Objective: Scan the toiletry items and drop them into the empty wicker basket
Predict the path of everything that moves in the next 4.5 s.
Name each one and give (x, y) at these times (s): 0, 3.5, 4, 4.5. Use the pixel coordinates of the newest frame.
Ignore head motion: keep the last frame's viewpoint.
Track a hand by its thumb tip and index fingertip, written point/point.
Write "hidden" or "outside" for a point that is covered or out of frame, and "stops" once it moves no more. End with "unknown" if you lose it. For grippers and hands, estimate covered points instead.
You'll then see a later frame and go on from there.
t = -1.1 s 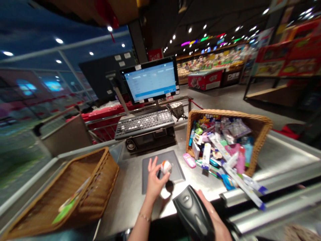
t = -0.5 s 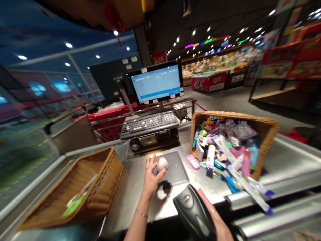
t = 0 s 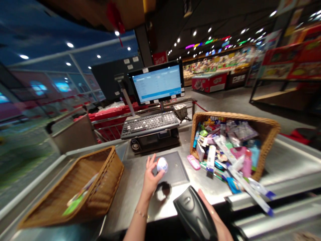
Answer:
black handheld barcode scanner: (193, 212) hidden hidden (165, 214)
white and orange egg-shaped item: (162, 165) (135, 169) (130, 169) (127, 170)
left hand: (164, 170)/(163, 163) (137, 176)/(134, 168) (132, 175)/(129, 167) (129, 176)/(126, 168)

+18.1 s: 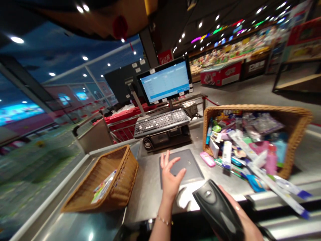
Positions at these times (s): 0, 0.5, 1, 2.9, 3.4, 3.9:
black handheld barcode scanner: (217, 208) (224, 208) (234, 207) hidden hidden (224, 205)
flat white and blue toiletry pack: (227, 154) (227, 154) (227, 154) (227, 152) (217, 157) (193, 156)
left hand: (182, 169)/(180, 160) (192, 169)/(189, 159) (209, 174)/(205, 162) (225, 164)/(224, 164) (208, 163)/(210, 164) (184, 162)/(188, 165)
right hand: (217, 212)/(208, 199) (228, 216)/(218, 196) (234, 212)/(231, 193) unknown

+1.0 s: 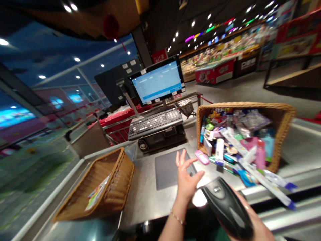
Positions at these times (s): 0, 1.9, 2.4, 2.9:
black handheld barcode scanner: (225, 204) hidden hidden (216, 203)
flat white and blue toiletry pack: (220, 151) (219, 149) (211, 155) (187, 155)
left hand: (201, 172)/(198, 161) (218, 161)/(217, 161) (202, 161)/(204, 162) (178, 161)/(182, 164)

